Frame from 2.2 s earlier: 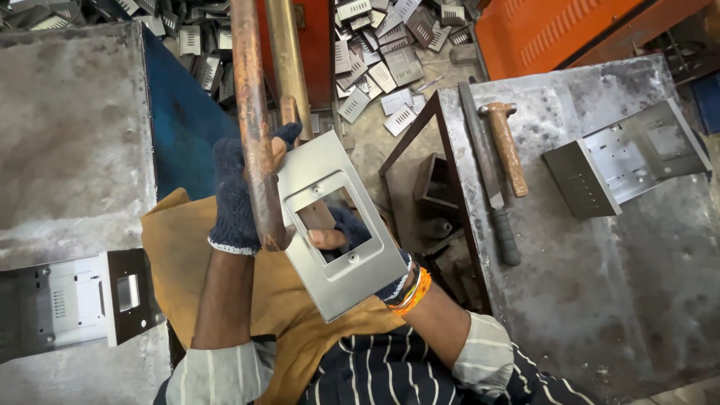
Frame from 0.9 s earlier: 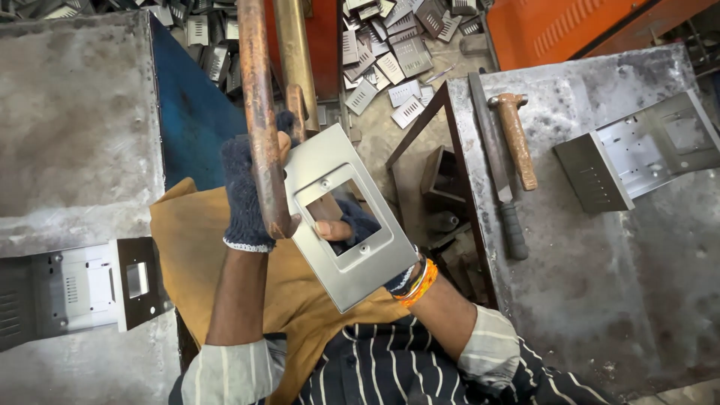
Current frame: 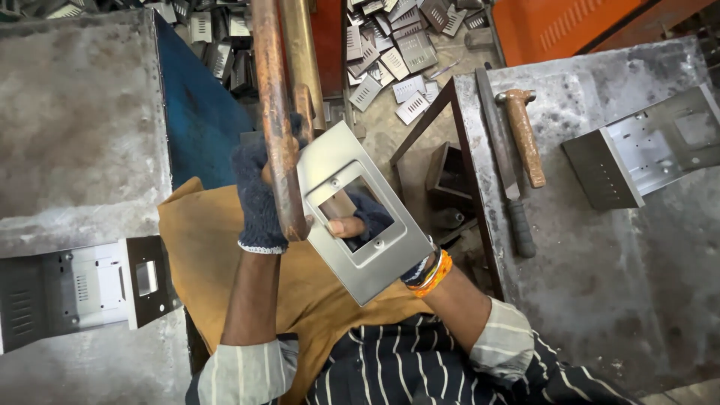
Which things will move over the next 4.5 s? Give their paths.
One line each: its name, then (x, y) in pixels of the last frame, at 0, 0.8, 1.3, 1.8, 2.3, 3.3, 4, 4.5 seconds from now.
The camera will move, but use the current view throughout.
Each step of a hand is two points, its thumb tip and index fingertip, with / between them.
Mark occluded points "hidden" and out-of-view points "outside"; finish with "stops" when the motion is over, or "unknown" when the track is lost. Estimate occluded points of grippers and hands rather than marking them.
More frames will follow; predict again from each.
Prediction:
sheet metal housing with rectangular window: (357, 214) (350, 175) (322, 159) (319, 153) (324, 156) (348, 178) (377, 223) (389, 221)
left hand: (300, 165)/(281, 146) (246, 152)/(264, 170) (324, 224)/(302, 169) (299, 227)/(312, 173) (328, 208)/(300, 164) (230, 233)/(223, 156) (282, 215)/(314, 219) (271, 242)/(327, 208)
right hand: (332, 223)/(316, 206) (431, 173)/(398, 173) (358, 147)/(342, 140) (347, 142)/(333, 139) (355, 139)/(340, 134) (402, 163)/(379, 155) (440, 191)/(413, 201) (471, 174)/(440, 174)

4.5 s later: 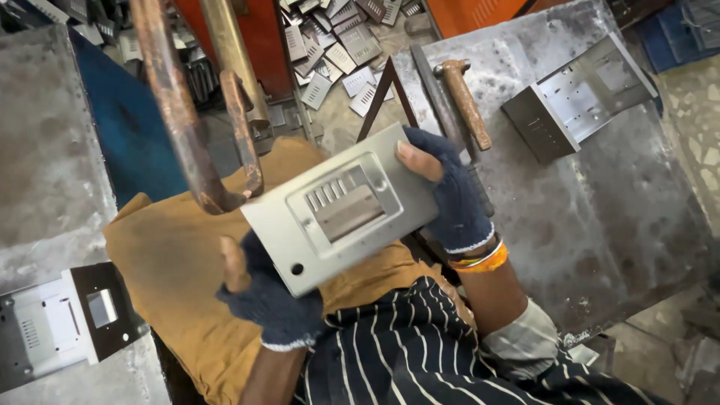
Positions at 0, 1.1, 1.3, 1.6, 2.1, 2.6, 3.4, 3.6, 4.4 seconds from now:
sheet metal housing with rectangular window: (342, 208) (324, 221) (280, 243) (173, 318) outside (45, 333) stops
long flat file with black handle: (442, 110) (442, 110) (442, 110) (442, 110) (442, 110) (442, 110) (417, 149) (338, 146) (274, 206)
left hand: (219, 246)/(276, 204) (227, 232)/(258, 221) (187, 246)/(215, 238) (69, 302)/(118, 326) outside (33, 319)/(46, 315) (254, 198)/(247, 177) (187, 101)/(197, 74) (171, 80)/(221, 62)
right hand: (405, 147)/(379, 152) (389, 214)/(389, 183) (340, 237)/(333, 220) (255, 333)/(248, 286) (255, 315)/(242, 281) (378, 194)/(381, 178) (420, 199)/(417, 168) (379, 245)/(355, 183) (306, 285)/(281, 229)

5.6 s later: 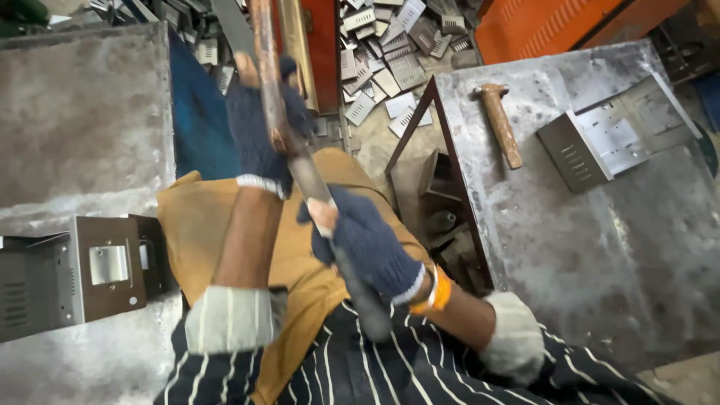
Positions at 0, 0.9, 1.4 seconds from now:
long flat file with black handle: (306, 174) (309, 180) (317, 196)
left hand: (238, 68)/(281, 74) (245, 68)/(292, 69) (276, 101)/(295, 93)
right hand: (316, 209)/(305, 227) (322, 209)/(306, 227) (331, 224)/(316, 244)

